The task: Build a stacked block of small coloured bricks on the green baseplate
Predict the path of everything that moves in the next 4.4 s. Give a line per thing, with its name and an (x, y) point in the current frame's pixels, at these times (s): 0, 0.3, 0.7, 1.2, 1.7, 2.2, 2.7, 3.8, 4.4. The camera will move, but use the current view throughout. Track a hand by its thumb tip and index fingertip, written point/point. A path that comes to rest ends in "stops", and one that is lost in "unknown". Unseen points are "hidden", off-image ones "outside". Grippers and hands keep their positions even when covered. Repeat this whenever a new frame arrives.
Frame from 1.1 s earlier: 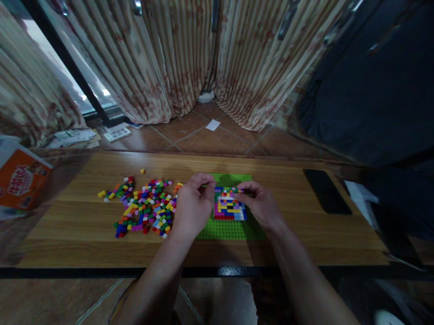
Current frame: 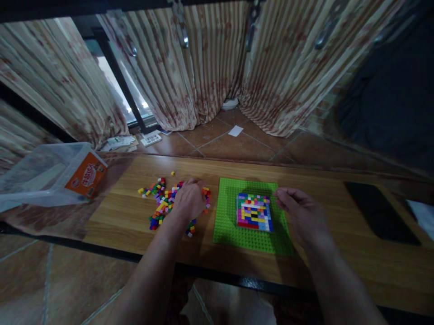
small orange brick: hidden hidden hidden (241, 201) (253, 209) (245, 196) hidden (235, 191) (238, 192)
small yellow brick: hidden hidden hidden (240, 193) (254, 203) (278, 193) (269, 200) (274, 195) (264, 198)
left hand: (199, 194)/(207, 187) (198, 195)/(204, 191) (199, 193)/(204, 192) (240, 198)/(240, 193) (253, 205)/(255, 202) (244, 195)/(249, 193) unknown
right hand: (276, 191)/(277, 192) (274, 192)/(274, 193) (275, 191)/(275, 193) (261, 200)/(256, 192) (260, 207)/(250, 201) (279, 196)/(277, 195) (273, 202)/(266, 200) (274, 197)/(271, 198) (263, 197)/(262, 198)

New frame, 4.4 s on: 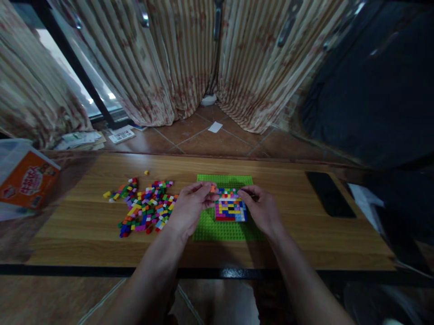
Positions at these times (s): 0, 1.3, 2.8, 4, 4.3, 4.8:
small orange brick: (214, 189) (246, 196) (242, 196) stops
small crimson brick: hidden hidden hidden (214, 220) (185, 211) hidden
left hand: (216, 185)/(216, 188) (221, 189)/(221, 187) (221, 191)/(222, 190) (165, 171)/(163, 170) (162, 172)/(161, 172) (166, 177)/(167, 177)
right hand: (239, 191)/(239, 192) (246, 200)/(243, 197) (242, 194)/(241, 192) (200, 211)/(192, 211) (187, 215)/(179, 207) (186, 212)/(179, 204)

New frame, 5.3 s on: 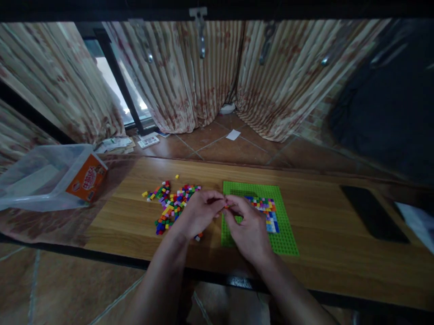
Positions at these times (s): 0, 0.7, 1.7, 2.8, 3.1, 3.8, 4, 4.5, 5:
small red brick: (226, 205) (278, 204) (270, 204) (271, 203) (275, 203) (275, 203) (275, 203) hidden hidden
left hand: (230, 203)/(231, 207) (261, 220)/(263, 216) (281, 235)/(287, 216) (281, 233)/(282, 216) (272, 210)/(263, 197) (265, 203)/(267, 199) (253, 195)/(253, 190) stops
right hand: (227, 209)/(222, 200) (283, 205)/(277, 205) (273, 202)/(276, 199) (274, 201)/(270, 204) (289, 199)/(279, 200) (276, 202)/(266, 202) (280, 203)/(275, 204) (269, 207)/(267, 208) (271, 203)/(273, 207)

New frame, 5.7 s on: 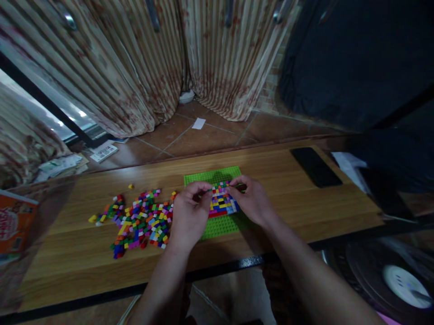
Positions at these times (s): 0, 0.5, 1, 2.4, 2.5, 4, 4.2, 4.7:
left hand: (211, 193)/(214, 191) (217, 194)/(222, 192) (223, 194)/(228, 196) (219, 197)/(223, 189) (219, 197)/(223, 188) (95, 204)/(109, 195) (105, 202)/(121, 192) (108, 206)/(129, 196)
right hand: (228, 188)/(229, 187) (229, 188)/(227, 187) (231, 186)/(227, 185) (223, 188)/(226, 187) (223, 188)/(226, 187) (159, 209)/(166, 193) (151, 209)/(157, 194) (138, 197)/(139, 186)

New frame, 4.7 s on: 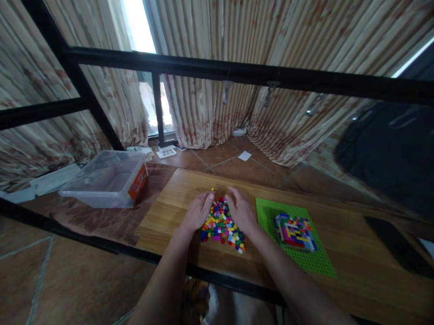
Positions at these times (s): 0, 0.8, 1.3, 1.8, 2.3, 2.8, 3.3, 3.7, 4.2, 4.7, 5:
pile of small coloured bricks: (221, 223) (228, 231) (227, 235) (231, 237) (234, 236) (238, 234) (230, 225) stops
small orange brick: hidden hidden hidden hidden (226, 207) (269, 214) hidden hidden hidden hidden hidden
small yellow brick: hidden hidden hidden hidden hidden hidden (293, 225) (310, 228) (320, 227) (329, 231) (307, 226)
small green brick: hidden hidden hidden hidden hidden (274, 218) (286, 221) (306, 225) (315, 224) (298, 210) (296, 211)
left hand: (212, 195)/(217, 194) (217, 197)/(220, 191) (200, 192)/(207, 195) (205, 208)/(209, 202) (218, 192)/(220, 190) (242, 204)/(244, 209) (295, 223)/(292, 221) (315, 227)/(308, 226) (325, 227)/(316, 228) (306, 210)/(295, 212) (303, 210)/(294, 212)
right hand: (227, 198)/(225, 190) (230, 204)/(226, 210) (223, 214)/(220, 212) (225, 212)/(220, 213) (231, 210)/(228, 209) (273, 222)/(270, 218) (291, 229)/(291, 226) (313, 233)/(309, 227) (326, 230)/(315, 231) (332, 229)/(327, 233) (311, 227)/(305, 228)

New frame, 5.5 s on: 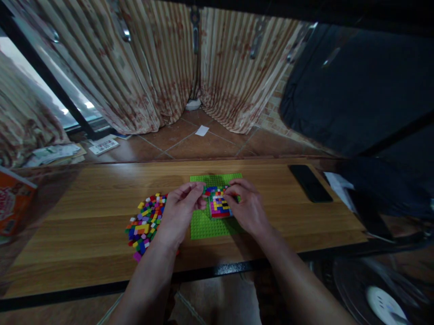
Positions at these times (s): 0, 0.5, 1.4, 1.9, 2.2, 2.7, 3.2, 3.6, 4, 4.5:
small green brick: (205, 188) (205, 188) (219, 194) (219, 195) (214, 191) (204, 189) (205, 191) (206, 194) (206, 194) (215, 197)
left hand: (208, 185)/(207, 189) (208, 187)/(207, 190) (225, 197)/(222, 194) (227, 200)/(224, 198) (220, 195)/(217, 193) (210, 189)/(206, 190) (210, 191)/(206, 191) (210, 192)/(207, 192) (214, 193)/(211, 192) (223, 202)/(220, 197)
right hand: (227, 194)/(224, 198) (226, 193)/(223, 200) (224, 195)/(222, 195) (225, 196)/(225, 196) (230, 192)/(229, 194) (221, 197)/(219, 199) (222, 195)/(223, 194) (220, 196)/(224, 195) (234, 185)/(232, 187) (222, 194)/(218, 195)

